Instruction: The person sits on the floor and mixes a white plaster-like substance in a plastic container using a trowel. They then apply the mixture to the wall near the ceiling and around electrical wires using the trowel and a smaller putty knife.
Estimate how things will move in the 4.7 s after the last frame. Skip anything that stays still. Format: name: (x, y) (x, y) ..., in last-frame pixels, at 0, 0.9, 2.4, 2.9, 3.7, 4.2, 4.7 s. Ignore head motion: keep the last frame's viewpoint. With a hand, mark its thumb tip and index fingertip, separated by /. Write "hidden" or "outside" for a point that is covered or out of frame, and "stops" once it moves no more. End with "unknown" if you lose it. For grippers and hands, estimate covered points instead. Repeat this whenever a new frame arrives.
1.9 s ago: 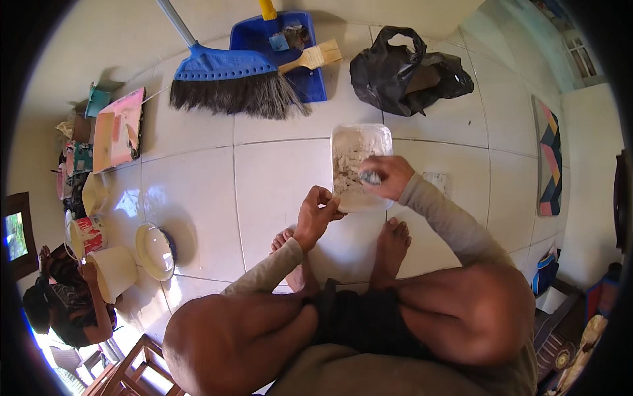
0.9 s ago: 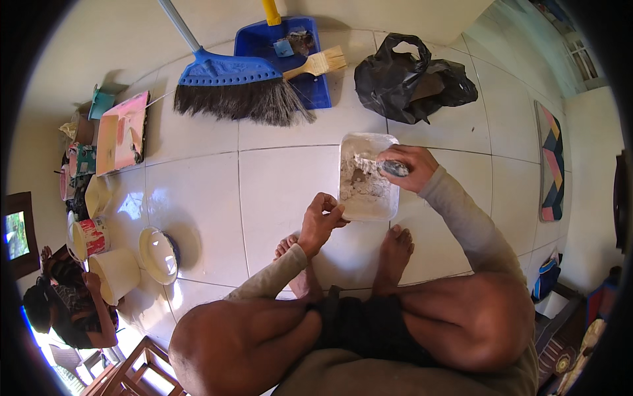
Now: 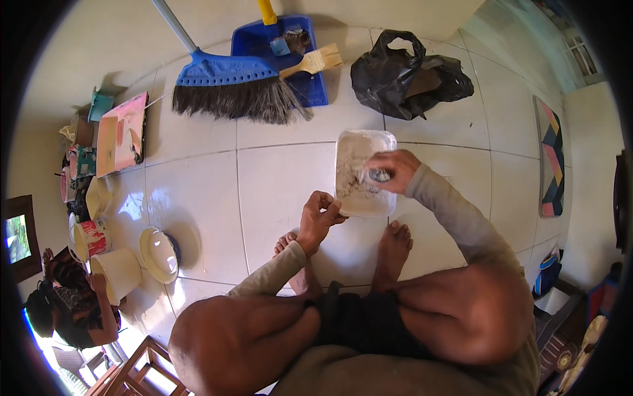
wide metal trowel with dark handle: (372, 175) (376, 165) (375, 156) (370, 190) (375, 180) (371, 159) (369, 162)
left hand: (338, 201)/(333, 202) (340, 205)/(337, 188) stops
right hand: (375, 181)/(368, 169) (375, 174)/(372, 162) (371, 159)/(376, 149) (371, 196)/(363, 185) (390, 189)/(381, 175) (367, 161)/(374, 153) (364, 167)/(369, 155)

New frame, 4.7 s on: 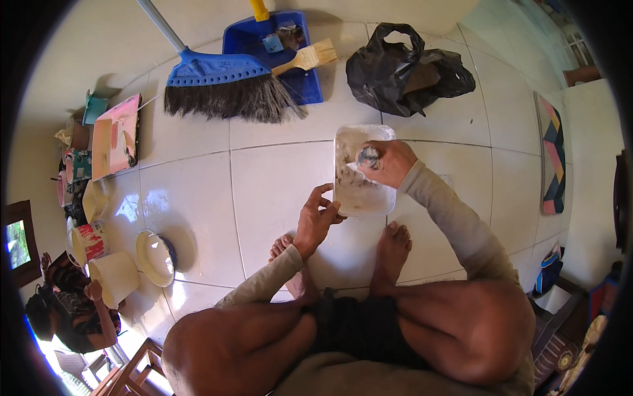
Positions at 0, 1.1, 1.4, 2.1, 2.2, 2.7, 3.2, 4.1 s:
wide metal trowel with dark handle: (365, 161) (374, 160) (369, 184) (372, 173) (374, 180) (369, 178) (377, 151) (368, 163)
right hand: (360, 167)/(365, 154) (369, 164)/(369, 152) (378, 187)/(373, 173) (381, 180)/(378, 165) (384, 192)/(378, 177) (369, 185)/(367, 169) (383, 158)/(384, 143) (373, 168)/(371, 154)

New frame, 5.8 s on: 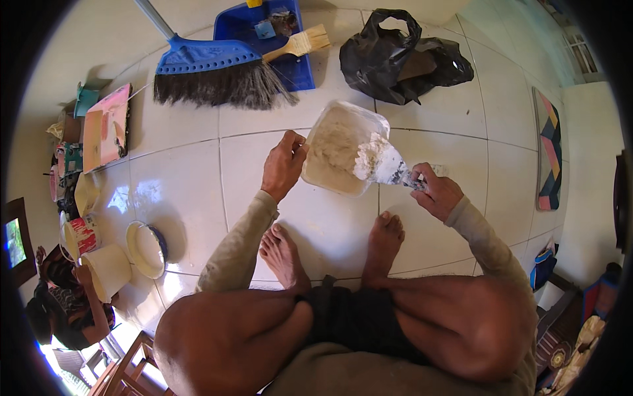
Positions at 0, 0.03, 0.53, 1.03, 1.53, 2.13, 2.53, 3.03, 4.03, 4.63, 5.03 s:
wide metal trowel with dark handle: (390, 169) (391, 169) (399, 179) (425, 184) (379, 162) (410, 192) (378, 160) (403, 186) (401, 172) (416, 171) (402, 169)
right hand: (417, 195)/(420, 176) (418, 196)/(420, 176) (423, 205)/(428, 188) (442, 216)/(450, 190) (414, 183)/(397, 170) (436, 213)/(425, 194) (400, 184)/(391, 173) (417, 211)/(409, 210) (398, 188)/(405, 165) (417, 203)/(426, 180) (410, 196)/(411, 175)

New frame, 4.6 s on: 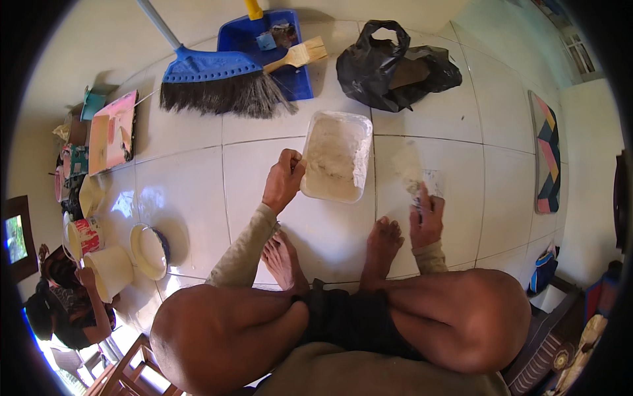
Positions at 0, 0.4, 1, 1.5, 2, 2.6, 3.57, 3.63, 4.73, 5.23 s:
white rectangular plastic container: (336, 156) (335, 156) (336, 156) (336, 156) (337, 156) (341, 155) (341, 155) (341, 155) (341, 155) (351, 161)
wide metal trowel with dark handle: (412, 177) (400, 176) (397, 174) (387, 177) (417, 177) (486, 189) (263, 155) (259, 155) (278, 149) (285, 179)
small flat rectangular putty scraper: (429, 184) (429, 184) (429, 184) (429, 184) (429, 184) (429, 184) (429, 184) (429, 184) (480, 185) (394, 239)
left hand: (303, 161)/(298, 159) (301, 162)/(296, 161) (304, 162)/(300, 162) (302, 164)/(297, 163) (304, 163)/(300, 163) (289, 186)/(286, 177) (299, 200)/(294, 193) (293, 192)/(287, 187) (298, 172)/(294, 174) (322, 200)/(322, 195)
right hand: (414, 208)/(422, 185) (407, 202)/(408, 181) (409, 203)/(399, 194) (399, 197)/(394, 197) (418, 196)/(414, 197) (468, 210)/(465, 207) (422, 191)/(428, 161) (431, 198)/(438, 164) (496, 160)/(487, 155) (380, 202)/(377, 203)

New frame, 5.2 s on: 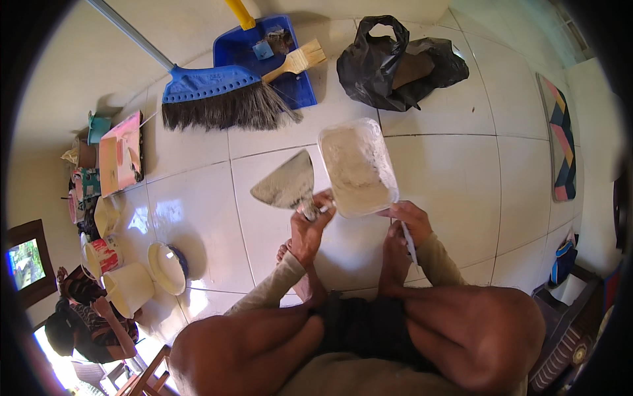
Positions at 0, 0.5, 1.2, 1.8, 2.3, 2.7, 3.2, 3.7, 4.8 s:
white rectangular plastic container: (358, 167) (374, 165) (371, 182) (371, 180) (374, 187) (559, 347) hidden hidden hidden
wide metal trowel with dark handle: (294, 191) (297, 133) (295, 155) (303, 150) (297, 162) (205, 181) hidden hidden hidden
small flat rectangular putty scraper: (409, 243) (418, 230) (429, 229) (424, 226) (451, 246) hidden hidden hidden hidden
left hand: (333, 209)/(332, 204) (323, 161)/(318, 148) (327, 182)/(325, 175) (329, 182)/(326, 178) (322, 199)/(317, 193) (297, 346)/(277, 290) unknown
right hand: (393, 205)/(390, 206) (412, 195)/(412, 196) (412, 189)/(415, 189) (410, 195)/(415, 196) (423, 205)/(428, 202) (542, 295)/(542, 284) unknown

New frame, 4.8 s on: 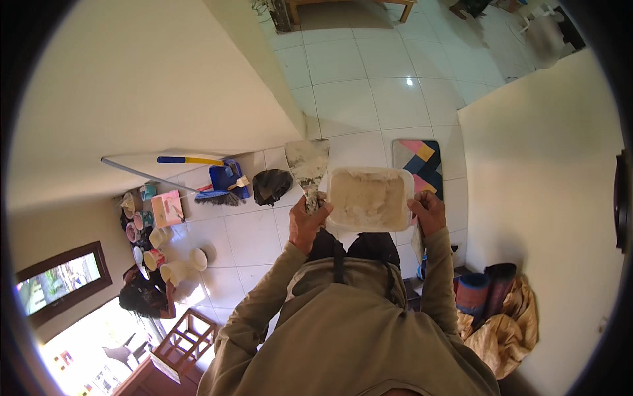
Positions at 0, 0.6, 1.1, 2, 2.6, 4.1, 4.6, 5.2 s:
white rectangular plastic container: (370, 199) (430, 138) (421, 88) outside outside outside outside outside
wide metal trowel with dark handle: (309, 175) (374, 127) (369, 77) outside outside outside outside outside
small flat rectangular putty scraper: (417, 243) (477, 167) (469, 112) outside outside outside outside outside
left hand: (330, 207)/(325, 198) (405, 151)/(394, 147) (400, 93)/(390, 95) outside outside outside outside outside
right hand: (410, 201)/(414, 202) (459, 130)/(461, 132) (447, 84)/(450, 86) outside outside outside outside outside

